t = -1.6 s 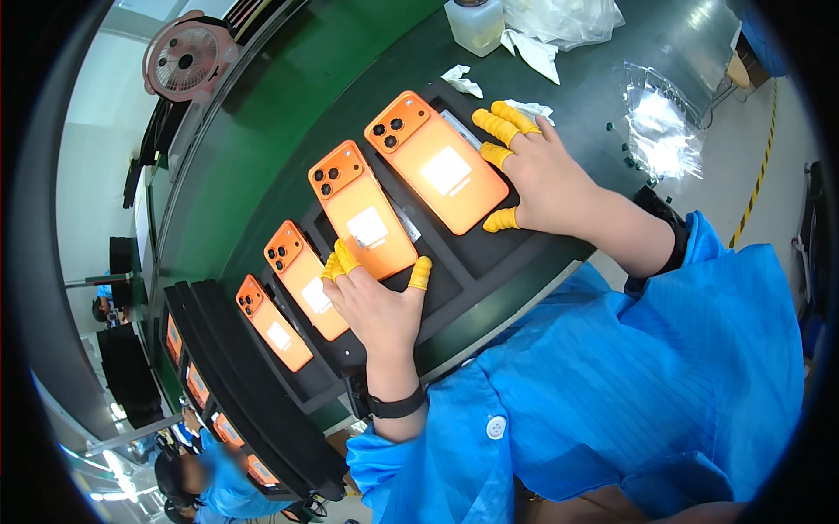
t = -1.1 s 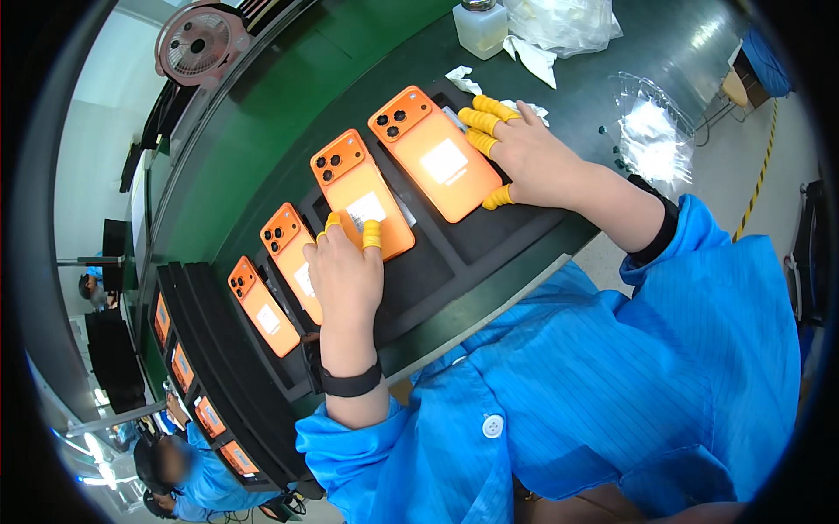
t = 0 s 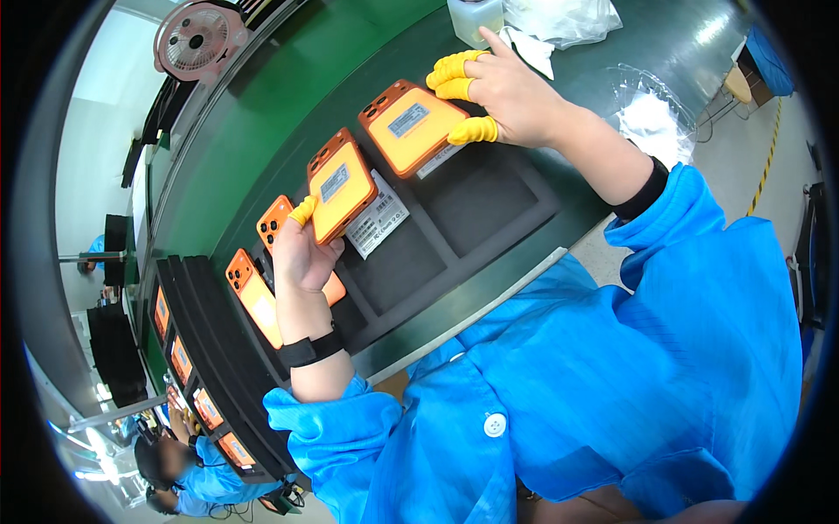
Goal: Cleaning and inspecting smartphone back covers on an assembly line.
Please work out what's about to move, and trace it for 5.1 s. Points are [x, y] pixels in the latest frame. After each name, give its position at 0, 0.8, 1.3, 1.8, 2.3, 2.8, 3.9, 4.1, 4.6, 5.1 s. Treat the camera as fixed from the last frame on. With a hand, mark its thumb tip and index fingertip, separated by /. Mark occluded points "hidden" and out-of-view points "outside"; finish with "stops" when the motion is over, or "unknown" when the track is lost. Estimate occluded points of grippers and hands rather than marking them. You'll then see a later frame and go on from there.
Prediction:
orange smartphone: [413, 127] [418, 144] [423, 137] [441, 147] [436, 142] [427, 144] [446, 139] [444, 134] [553, 120] [421, 128]
orange smartphone: [341, 186] [356, 189] [334, 202] [352, 236] [364, 188] [356, 192] [362, 189] [361, 184] [479, 175] [350, 183]
orange smartphone: [279, 229] [279, 229] [279, 229] [279, 229] [279, 229] [279, 229] [283, 253] [287, 245] [381, 269] [301, 251]
orange smartphone: [254, 297] [254, 297] [254, 297] [254, 297] [254, 297] [254, 297] [248, 296] [247, 287] [282, 323] [247, 293]
black foam tray: [393, 238] [393, 238] [393, 238] [393, 238] [393, 238] [393, 238] [362, 252] [371, 248] [462, 258] [386, 241]
small folded white wipe: [517, 98] [517, 98] [517, 98] [517, 98] [517, 98] [517, 98] [491, 113] [534, 99] [566, 82] [565, 78]
left hand: [299, 203]/[320, 192] [327, 203]/[343, 199] [334, 244]/[335, 231] [355, 268]/[348, 261] [353, 220]/[330, 227] [304, 282]/[286, 282] [279, 365]/[279, 369] [282, 371]/[281, 375] unknown
right hand: [448, 141]/[440, 88] [455, 135]/[453, 97] [449, 147]/[453, 107] [471, 173]/[472, 120] [456, 137]/[452, 91] [529, 99]/[519, 79] [550, 112]/[539, 97] [596, 103]/[572, 88] [609, 90]/[592, 83] [603, 85]/[585, 76]

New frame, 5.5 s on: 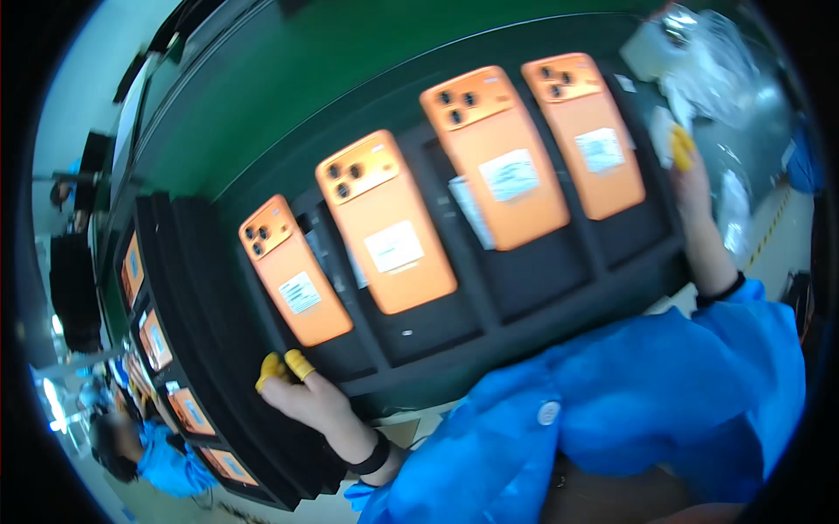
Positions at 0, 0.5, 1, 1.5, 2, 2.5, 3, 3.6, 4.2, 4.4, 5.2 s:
orange smartphone: [586, 135] [582, 137] [588, 129] [577, 131] [574, 118] [570, 96] [575, 84] [576, 92] [576, 93] [576, 94] [564, 128]
orange smartphone: [497, 157] [610, 144] stops
orange smartphone: [294, 272] [335, 294] stops
black foam tray: [456, 233] [499, 230] stops
small folded white wipe: [662, 135] [663, 168] [694, 130] [681, 46] [648, 12] [717, 104] [642, 135] [684, 167] [675, 152] [676, 149] [685, 124]
left hand: [289, 354]/[276, 360] [569, 224]/[549, 196] [578, 205]/[537, 164] [567, 144]/[542, 147] [537, 112]/[543, 112] [528, 89]/[550, 90] [532, 87]/[554, 88] [539, 87]/[565, 87] [536, 88]/[568, 87] [537, 89]/[569, 87] [558, 154]/[526, 159]
right hand: [668, 136]/[660, 119] [669, 173]/[664, 151] [693, 144]/[694, 127] [685, 67]/[684, 49] [650, 23]/[646, 14] [700, 119]/[718, 96] [638, 160]/[640, 138] [675, 188]/[692, 175] [663, 175]/[686, 149] [664, 170]/[687, 142] [676, 143]/[691, 123]

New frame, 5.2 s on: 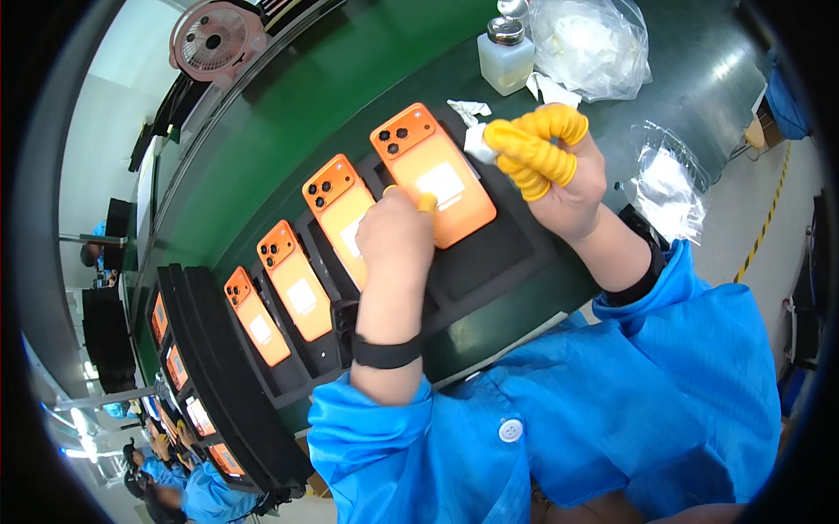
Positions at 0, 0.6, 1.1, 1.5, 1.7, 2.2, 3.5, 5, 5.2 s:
orange smartphone: [341, 217] [352, 227] [335, 252] [346, 281] [337, 274] [317, 248] [337, 241] stops
orange smartphone: [295, 280] [295, 280] [295, 280] [295, 280] [295, 280] [295, 280] [295, 280] [282, 291] [277, 307]
small folded white wipe: [480, 143] [461, 173] [407, 218] [344, 309] [356, 234] [450, 178] [411, 299] [449, 267] [424, 277]
left hand: [432, 198]/[408, 209] [339, 232]/[329, 235] [305, 235]/[329, 224] [337, 245]/[359, 222] [326, 241]/[347, 227] [305, 229]/[319, 213] [294, 309]/[282, 313] [271, 287]/[284, 274] [267, 291]/[289, 277]
right hand: [493, 162]/[490, 137] [484, 189]/[472, 170] [433, 237]/[416, 211] [390, 301]/[359, 294] [397, 253]/[366, 236] [465, 180]/[442, 159] [416, 308]/[403, 287] [464, 273]/[445, 253] [442, 287]/[421, 263]

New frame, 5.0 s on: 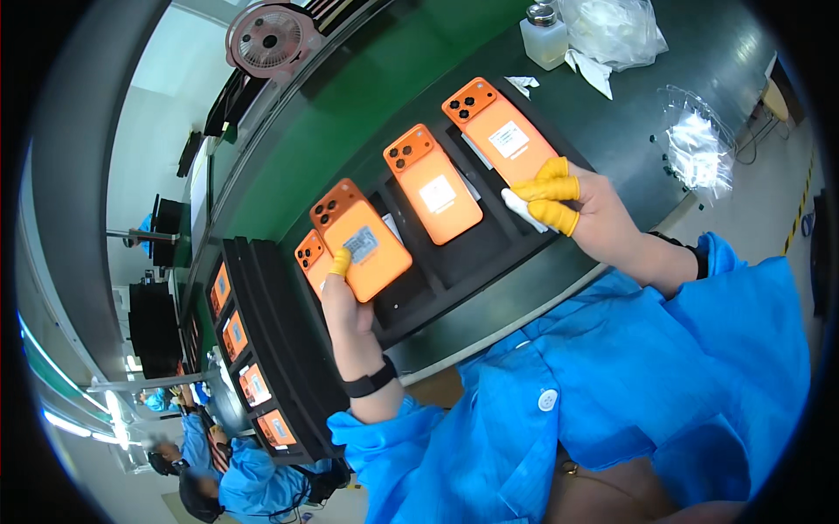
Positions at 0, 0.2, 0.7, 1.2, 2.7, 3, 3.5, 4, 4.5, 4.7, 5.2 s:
orange smartphone: [361, 241] [363, 233] [415, 207] [407, 210] [371, 216] [372, 236] stops
orange smartphone: [315, 259] [315, 259] [315, 259] [315, 259] [315, 259] [315, 259] [319, 282] [323, 269] [420, 230] [430, 225] [325, 253]
small folded white wipe: [519, 207] [501, 207] [413, 279] [418, 303] [505, 264] [494, 264] [490, 272] [494, 222] [462, 229] [435, 235] [518, 204]
left hand: [344, 248]/[356, 239] [346, 240]/[369, 226] [398, 221]/[421, 200] [385, 226]/[413, 204] [358, 252]/[362, 255] [309, 279]/[305, 293] [322, 285]/[328, 289] [324, 284]/[341, 272] [395, 242]/[417, 228] [402, 240]/[428, 221] [312, 272]/[322, 253]
right hand: [533, 212]/[516, 195] [517, 217]/[499, 193] [460, 282]/[423, 281] [457, 303]/[426, 299] [523, 271]/[514, 261] [507, 270]/[491, 259] [505, 276]/[491, 269] [509, 230]/[492, 210] [486, 243]/[465, 219] [478, 261]/[446, 244] [541, 215]/[529, 200]

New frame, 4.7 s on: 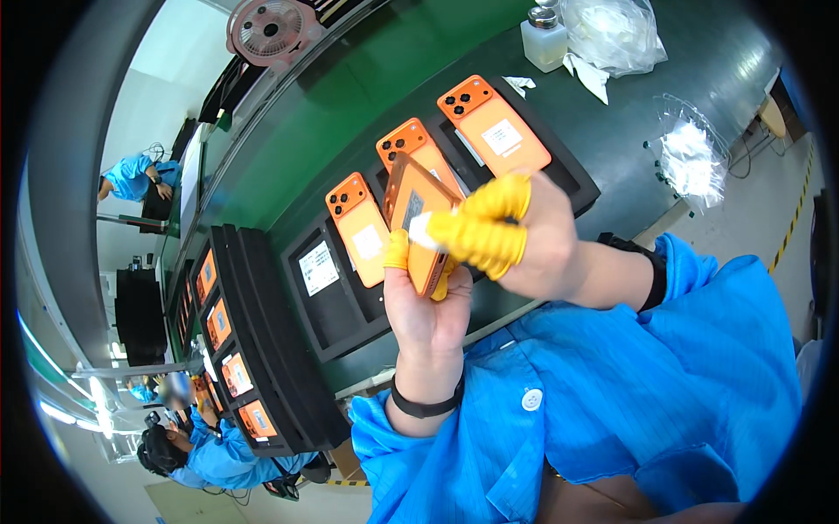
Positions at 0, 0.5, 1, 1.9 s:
orange smartphone: [494, 130] [494, 130] [494, 130] [518, 131]
orange smartphone: [417, 152] [417, 152] [417, 152] [437, 200]
orange smartphone: [359, 228] [359, 228] [359, 228] [394, 262]
orange smartphone: [419, 220] [312, 246] [316, 256] [350, 300]
black foam tray: [429, 229] [429, 229] [429, 229] [449, 235]
small folded white wipe: [423, 231] [508, 203] [564, 166] [623, 129]
left hand: [390, 235]/[417, 217] [299, 266]/[309, 246] [283, 282]/[282, 295] [373, 391]/[365, 372]
right hand: [466, 258]/[434, 239] [531, 214]/[520, 199] [593, 156]/[582, 124] [576, 174]/[587, 146]

